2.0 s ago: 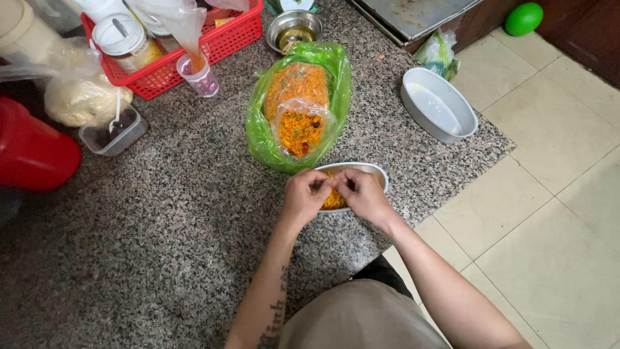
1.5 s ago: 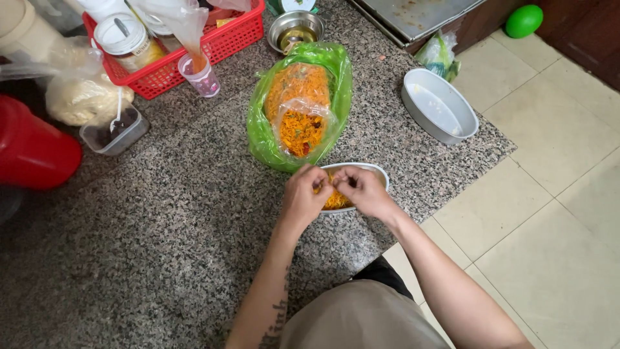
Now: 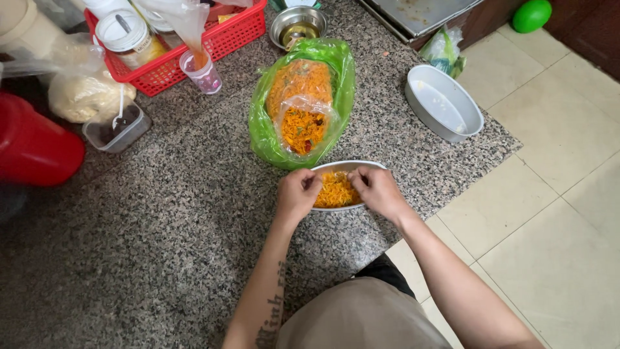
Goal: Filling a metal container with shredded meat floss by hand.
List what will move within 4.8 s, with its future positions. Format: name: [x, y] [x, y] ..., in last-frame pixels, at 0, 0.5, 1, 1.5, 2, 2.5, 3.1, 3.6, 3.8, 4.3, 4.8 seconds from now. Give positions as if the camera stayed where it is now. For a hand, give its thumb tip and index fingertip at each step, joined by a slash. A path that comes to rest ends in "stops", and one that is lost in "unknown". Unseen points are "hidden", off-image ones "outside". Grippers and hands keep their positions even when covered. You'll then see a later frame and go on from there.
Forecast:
clump of orange meat floss: [335, 188] [342, 185] [336, 180] [341, 187] [330, 173] [328, 174] [328, 174] hidden hidden hidden hidden
clump of orange meat floss: hidden hidden hidden hidden hidden [295, 111] [330, 150] [343, 159] [343, 165] [357, 165] [339, 169]
left hand: [320, 184]/[319, 181] [337, 199]/[337, 196] [322, 198]/[320, 192] [319, 202]/[316, 197] [292, 169]/[301, 160] [304, 124]/[306, 122] [325, 152]/[327, 150] [341, 167]/[341, 165] [338, 166]/[346, 154] [329, 166]/[330, 164] [333, 172]/[336, 167]
right hand: [353, 180]/[352, 185] [356, 194]/[348, 189] [364, 178]/[357, 173] [366, 177]/[353, 171] [360, 169]/[357, 164] [348, 157]/[344, 153] [342, 147]/[336, 141] [349, 159]/[345, 156] [349, 163]/[343, 163] [360, 162]/[350, 153] [338, 176]/[337, 176]

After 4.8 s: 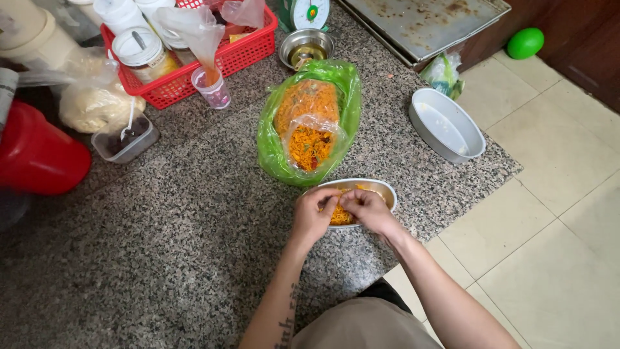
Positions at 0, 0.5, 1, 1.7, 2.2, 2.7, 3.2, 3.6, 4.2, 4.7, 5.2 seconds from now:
clump of orange meat floss: [342, 196] [341, 197] [347, 199] [346, 200] [355, 197] [354, 200] [351, 196] [346, 191] [346, 190] [348, 191] [356, 191]
left hand: [336, 199]/[339, 193] [335, 200]/[337, 196] [335, 202]/[337, 199] [338, 202]/[335, 204] [330, 202]/[330, 201] [334, 206]/[332, 204] [349, 204]/[348, 200] [341, 197]/[342, 193] [343, 196]/[342, 193] [345, 202]/[344, 196] [335, 202]/[336, 199]
right hand: [341, 203]/[340, 203] [345, 201]/[342, 202] [355, 198]/[349, 197] [342, 205]/[340, 202] [355, 201]/[353, 197] [358, 190]/[353, 195] [356, 199]/[347, 185] [349, 196]/[345, 176] [352, 195]/[348, 187] [354, 194]/[353, 188] [365, 192]/[357, 180]

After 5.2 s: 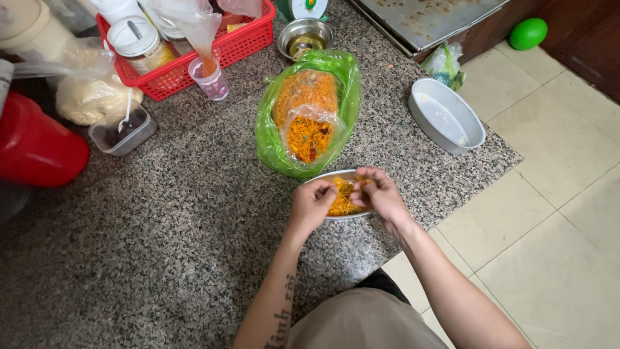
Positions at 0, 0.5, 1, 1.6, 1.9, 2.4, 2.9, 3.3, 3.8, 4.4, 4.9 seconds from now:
clump of orange meat floss: [356, 182] [344, 187] [344, 190] [342, 188] [352, 189] [343, 185] [351, 186] [342, 187] [353, 186] [345, 187] [345, 188]
left hand: [335, 193]/[336, 191] [338, 191]/[338, 191] [330, 188]/[331, 187] [338, 191]/[339, 190] [330, 186]/[329, 187] [339, 192]/[340, 189] [325, 186]/[327, 181] [334, 192]/[337, 189] [323, 191]/[326, 188] [338, 192]/[339, 194] [342, 194]/[341, 195]
right hand: [365, 183]/[358, 171] [348, 194]/[344, 196] [356, 193]/[345, 185] [345, 187]/[342, 190] [357, 181]/[354, 186] [344, 190]/[342, 190] [355, 184]/[350, 186] [343, 194]/[341, 190] [358, 186]/[353, 184] [349, 192]/[346, 187] [349, 196]/[345, 193]

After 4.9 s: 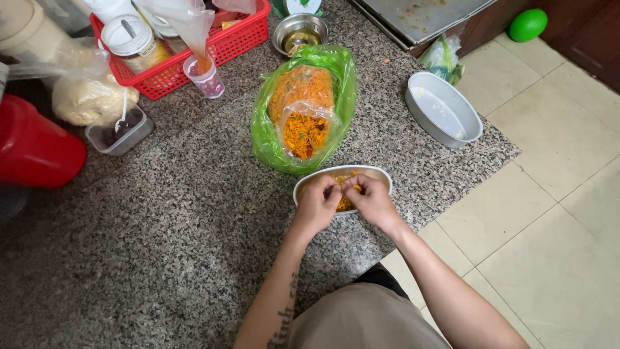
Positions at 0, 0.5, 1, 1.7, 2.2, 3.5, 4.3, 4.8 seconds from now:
left hand: [339, 190]/[339, 190] [323, 187]/[322, 187] [337, 191]/[337, 183] [332, 185]/[331, 183] [333, 185]/[333, 181] [337, 190]/[337, 191] [334, 184]/[333, 182] [328, 184]/[329, 182]
right hand: [346, 191]/[342, 189] [357, 186]/[352, 191] [358, 186]/[347, 177] [351, 178]/[344, 173] [355, 176]/[352, 178] [340, 184]/[338, 188] [342, 187]/[338, 180] [343, 183]/[339, 179]

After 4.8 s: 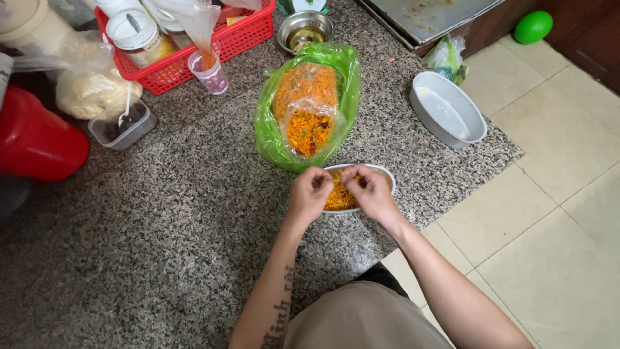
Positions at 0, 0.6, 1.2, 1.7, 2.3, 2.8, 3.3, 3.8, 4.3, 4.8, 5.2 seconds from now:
clump of orange meat floss: [340, 178] [355, 181] [344, 176] [342, 176] [347, 178] [338, 180] stops
left hand: [330, 182]/[330, 180] [331, 188]/[328, 186] [341, 183]/[342, 181] [345, 182]/[344, 176] [322, 174]/[324, 173] [333, 180]/[333, 179] [334, 183]/[335, 180] [339, 184]/[338, 178] [332, 183]/[334, 183] [335, 188]/[332, 183] [339, 187]/[337, 185]
right hand: [345, 181]/[341, 177] [364, 171]/[356, 172] [350, 180]/[345, 168] [346, 178]/[344, 178] [361, 172]/[362, 172] [341, 184]/[339, 183] [347, 180]/[343, 180] [345, 183]/[341, 190] [346, 185]/[345, 184] [351, 177]/[349, 183] [342, 190]/[342, 189]

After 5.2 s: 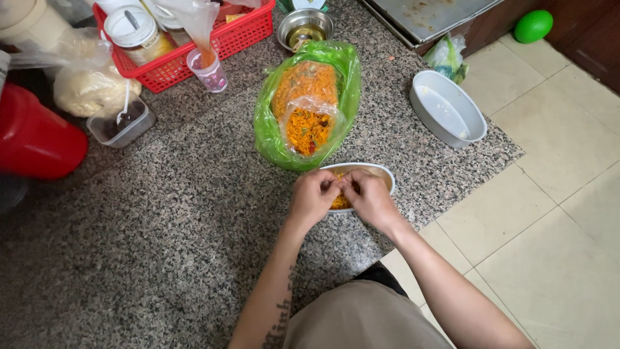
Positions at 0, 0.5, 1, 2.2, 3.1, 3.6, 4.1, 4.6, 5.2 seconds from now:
left hand: [340, 187]/[337, 184] [337, 186]/[336, 186] [338, 188]/[337, 186] [326, 185]/[326, 184] [335, 185]/[336, 179] [338, 182]/[339, 179] [337, 182]/[338, 182] [342, 188]/[341, 186] [339, 190]/[334, 190]
right hand: [342, 190]/[343, 189] [342, 191]/[344, 187] [343, 190]/[348, 188] [357, 184]/[356, 183] [349, 180]/[345, 172] [353, 181]/[349, 174] [354, 182]/[351, 170] [350, 188]/[347, 178] [340, 192]/[340, 189]

